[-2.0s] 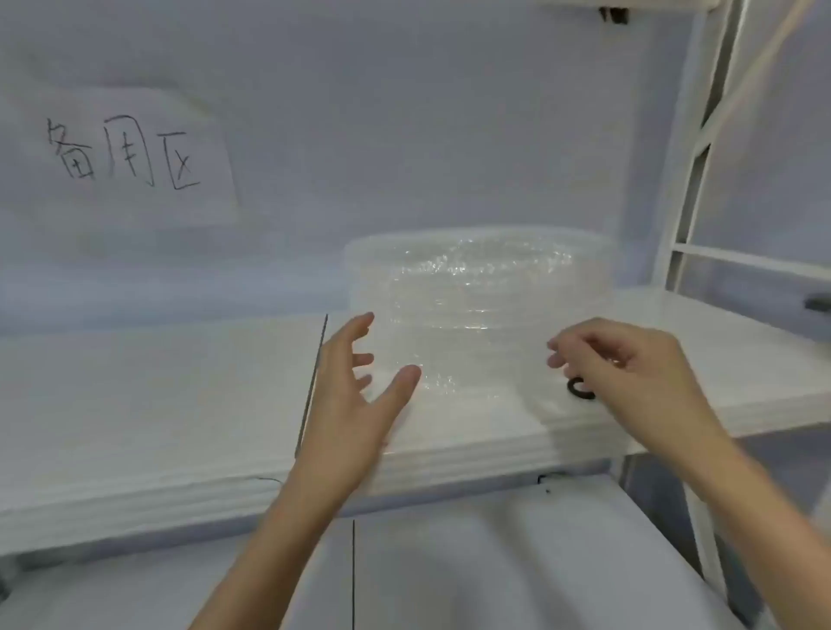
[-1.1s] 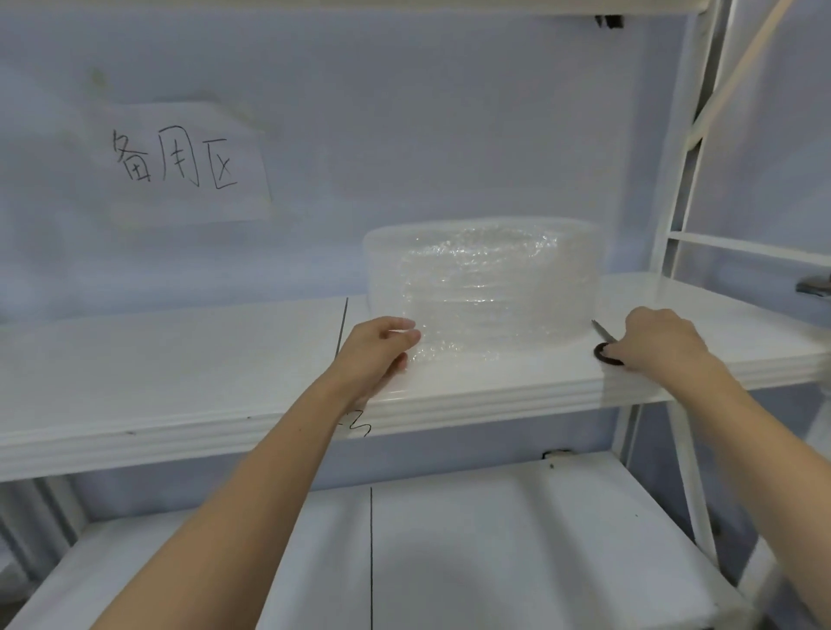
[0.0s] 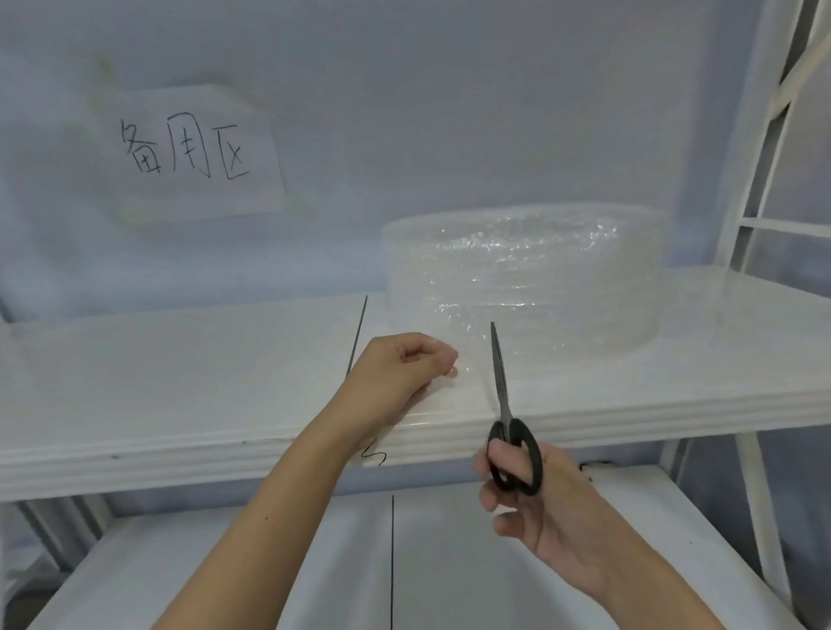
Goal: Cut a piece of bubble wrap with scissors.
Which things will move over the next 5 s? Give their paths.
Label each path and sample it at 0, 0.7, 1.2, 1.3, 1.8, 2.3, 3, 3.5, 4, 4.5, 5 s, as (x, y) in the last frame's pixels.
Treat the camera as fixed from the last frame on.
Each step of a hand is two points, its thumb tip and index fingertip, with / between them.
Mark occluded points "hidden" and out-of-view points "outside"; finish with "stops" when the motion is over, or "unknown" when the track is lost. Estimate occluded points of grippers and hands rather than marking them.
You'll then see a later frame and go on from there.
black-handled scissors: (506, 421) (497, 451) (490, 415) (491, 411) (487, 410) (485, 404) (485, 424) (477, 389) (477, 379) (480, 375) (475, 372)
left hand: (451, 353)/(455, 361) (448, 355)/(450, 363) (450, 358)/(451, 366) (450, 356)/(451, 365) (453, 356)/(450, 365) (454, 361)/(450, 368) (445, 355)/(447, 362) (451, 367)/(450, 375) (456, 377)/(455, 384) (436, 303)/(452, 346) (442, 323)/(445, 359)
right hand: (480, 456)/(482, 470) (483, 457)/(500, 517) (476, 417)/(495, 473) (480, 415)/(499, 469) (468, 415)/(489, 473) (464, 403)/(497, 462) (473, 425)/(498, 489) (466, 379)/(485, 442) (468, 371)/(478, 429) (469, 381)/(490, 430) (464, 365)/(479, 428)

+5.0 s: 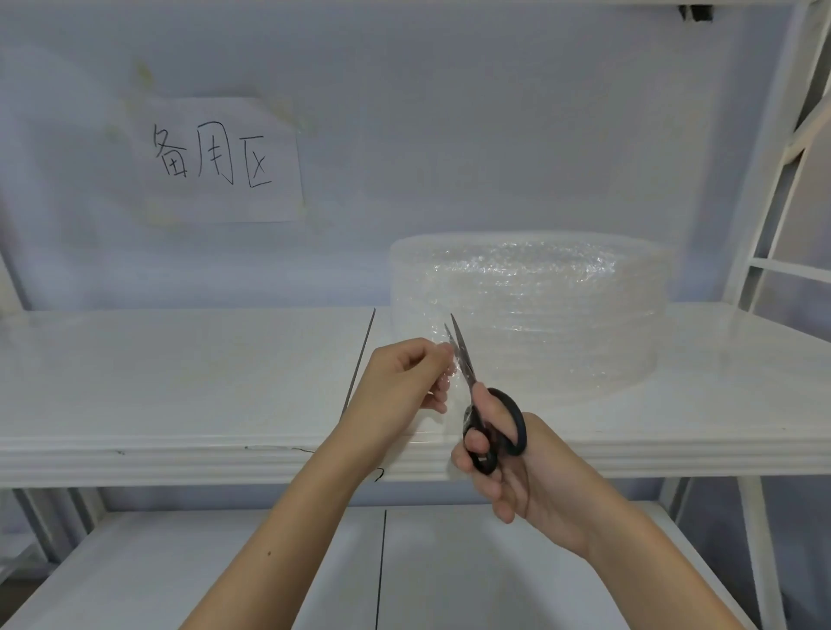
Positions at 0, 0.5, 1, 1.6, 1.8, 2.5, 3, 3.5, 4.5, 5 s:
black-handled scissors: (478, 396) (478, 384) (476, 382) (473, 371) (478, 374) (474, 354) (468, 343) (481, 346) (580, 345) (675, 388)
small piece of bubble wrap: hidden hidden hidden hidden hidden (452, 356) (450, 365) (411, 363) (425, 382) (434, 386)
left hand: (448, 345)/(449, 380) (455, 348)/(454, 382) (444, 300)/(449, 339) (446, 311)/(443, 360) (446, 308)/(446, 358) (453, 318)/(451, 364) (454, 325)/(452, 368) (409, 316)/(406, 358) (422, 328)/(417, 366) (431, 330)/(426, 369)
right hand: (468, 389)/(479, 452) (465, 380)/(481, 434) (461, 383)/(482, 435) (461, 370)/(477, 427) (465, 376)/(486, 429) (463, 348)/(480, 405) (456, 335)/(457, 392) (453, 361)/(453, 400) (558, 368)/(575, 395) (651, 394)/(689, 434)

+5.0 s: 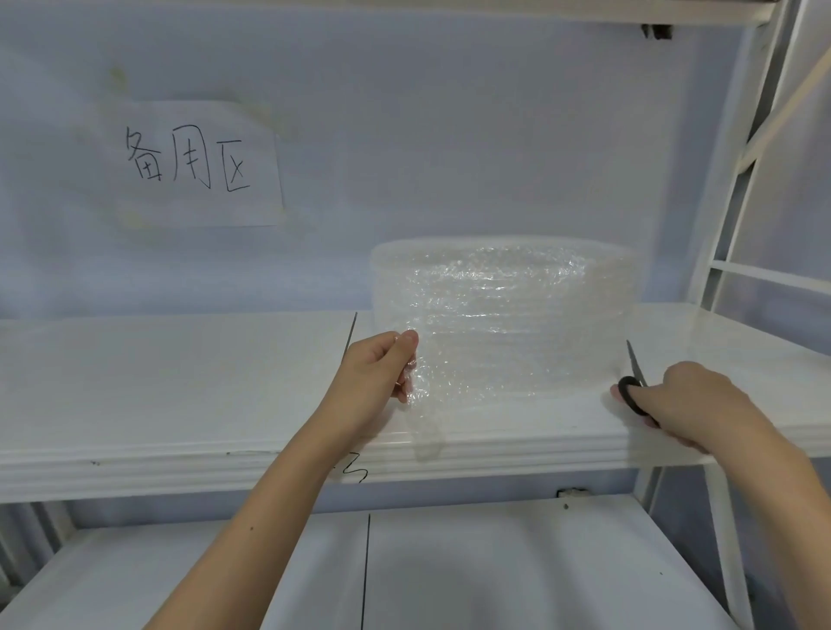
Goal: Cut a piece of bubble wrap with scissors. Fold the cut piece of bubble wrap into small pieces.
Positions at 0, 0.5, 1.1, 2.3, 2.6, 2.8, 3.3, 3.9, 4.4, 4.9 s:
black-handled scissors: (641, 383) (642, 378) (632, 387) (632, 401) stops
small piece of bubble wrap: (415, 387) (414, 390) (411, 389) (374, 371) (349, 372) (334, 365) (322, 379) (314, 347) (242, 382) (223, 372)
left hand: (412, 332)/(408, 370) (411, 334)/(407, 371) (410, 336)/(406, 373) (363, 358)/(385, 344) (336, 363)/(363, 340) (316, 364)/(350, 343) (324, 345)/(327, 347) (314, 352)/(322, 357) (246, 374)/(239, 382) (214, 359)/(215, 371)
right hand: (620, 389)/(655, 426) (616, 398)/(662, 402) (639, 410)/(666, 401) (378, 351)/(366, 348) (358, 343)/(338, 343) (339, 369)/(327, 345) (326, 375)/(328, 362) (325, 355)/(319, 363) (329, 358)/(326, 354) (374, 352)/(364, 351)

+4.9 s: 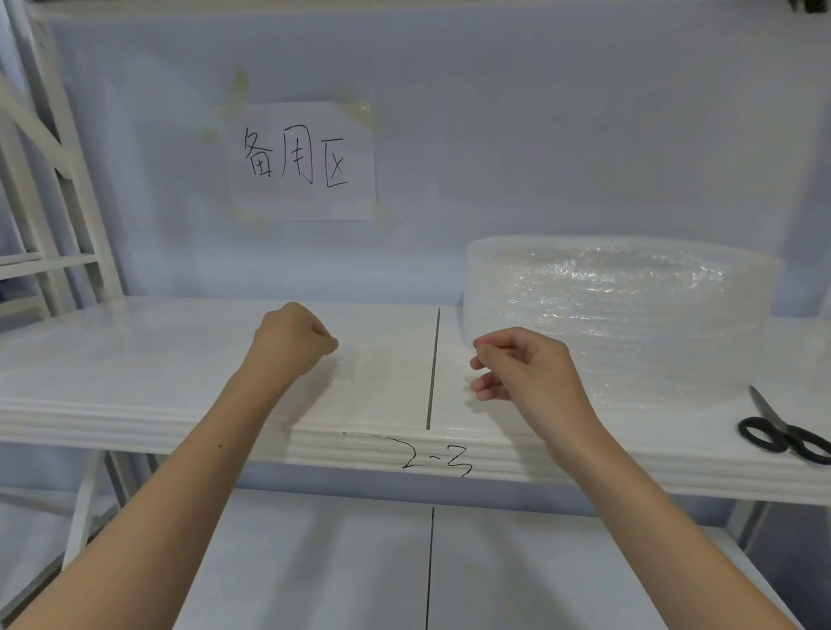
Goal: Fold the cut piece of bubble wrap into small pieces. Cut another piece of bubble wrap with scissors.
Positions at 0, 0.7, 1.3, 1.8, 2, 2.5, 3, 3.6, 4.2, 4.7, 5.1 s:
black-handled scissors: (782, 429) (782, 429) (816, 446) (779, 450) (686, 487) (632, 508) (619, 467) (621, 457) (618, 447) (625, 436) (624, 432)
small piece of bubble wrap: (335, 357) (355, 366) stops
left hand: (324, 344)/(325, 356) (562, 364)/(546, 363) (549, 379)/(543, 364) (561, 380)/(567, 381) (563, 378)/(568, 379) (559, 381)/(561, 391) (571, 408)/(563, 403) (573, 408)/(572, 413) (578, 413)/(574, 415) (581, 427)/(578, 430) (580, 430)/(578, 431)
right hand: (485, 350)/(475, 347) (779, 404)/(813, 444) (788, 457)/outside (743, 515)/(707, 495) (663, 495)/(674, 546) (614, 507)/(619, 579) (606, 465)/(611, 529) (608, 456)/(615, 514) (603, 442)/(618, 502) (598, 432)/(619, 499) (598, 429)/(614, 500)

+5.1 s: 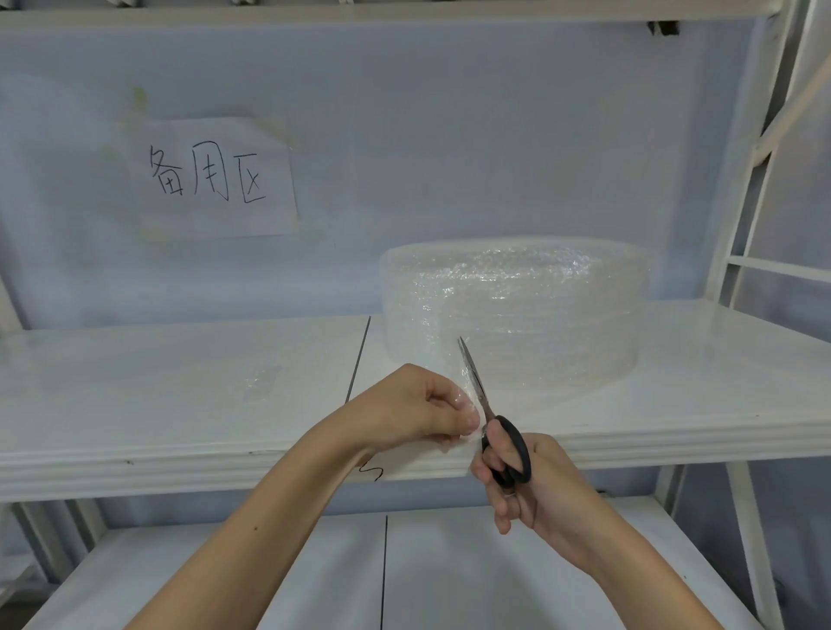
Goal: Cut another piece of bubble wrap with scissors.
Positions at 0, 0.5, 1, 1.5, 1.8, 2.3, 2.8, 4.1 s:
black-handled scissors: (491, 420) (488, 420) (494, 422) (492, 405) (493, 401) (490, 390) (490, 394) (481, 384)
left hand: (476, 422)/(475, 423) (453, 325)/(457, 363) (449, 327)/(451, 374) (453, 334)/(454, 380) (457, 337)/(452, 382) (460, 332)/(454, 378) (449, 305)/(450, 339) (445, 325)/(447, 363)
right hand: (474, 420)/(494, 483) (476, 424)/(490, 482) (481, 416)/(501, 479) (490, 405)/(500, 459) (488, 401)/(499, 457) (484, 392)/(494, 448) (480, 395)/(497, 455) (471, 388)/(491, 440)

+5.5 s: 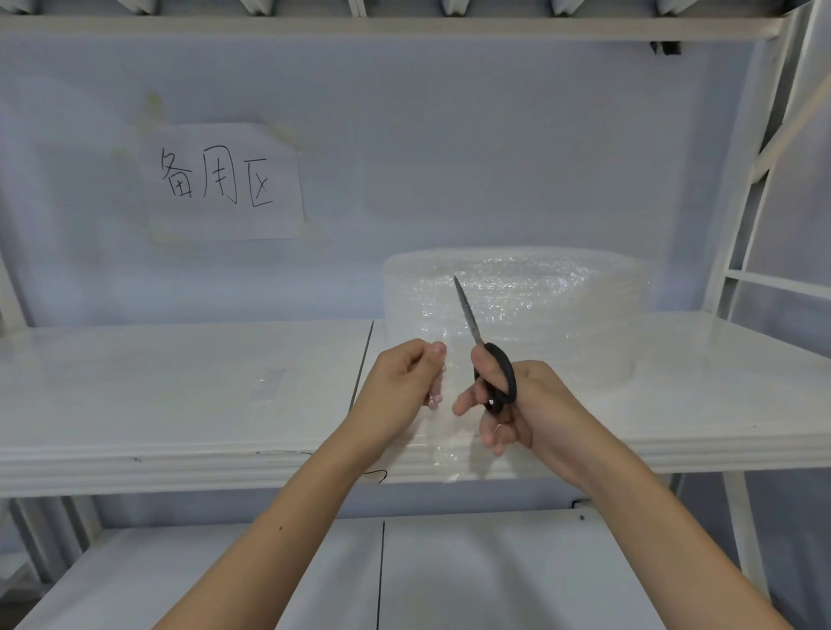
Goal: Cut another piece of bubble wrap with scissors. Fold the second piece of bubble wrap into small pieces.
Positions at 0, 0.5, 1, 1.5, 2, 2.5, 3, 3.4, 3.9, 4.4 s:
black-handled scissors: (480, 349) (619, 343) (642, 389) stops
small piece of bubble wrap: (440, 396) (450, 398) (458, 397) (464, 378) (407, 389) (356, 378) (330, 368) (299, 350) (288, 348) (257, 372)
left hand: (440, 341)/(437, 378) (446, 344)/(445, 381) (455, 345)/(454, 381) (455, 337)/(469, 353) (406, 375)/(419, 358) (331, 387)/(370, 365) (330, 333)/(337, 335) (298, 327)/(304, 330) (281, 343)/(287, 345) (253, 352)/(242, 355)
right hand: (468, 350)/(473, 402) (580, 362)/(571, 387) (652, 406)/(652, 411) (466, 375)/(462, 380) (406, 369)/(392, 370) (356, 351)/(345, 355) (332, 338)/(325, 337) (298, 348)/(299, 351) (291, 342)/(287, 344) (312, 344)/(311, 336)

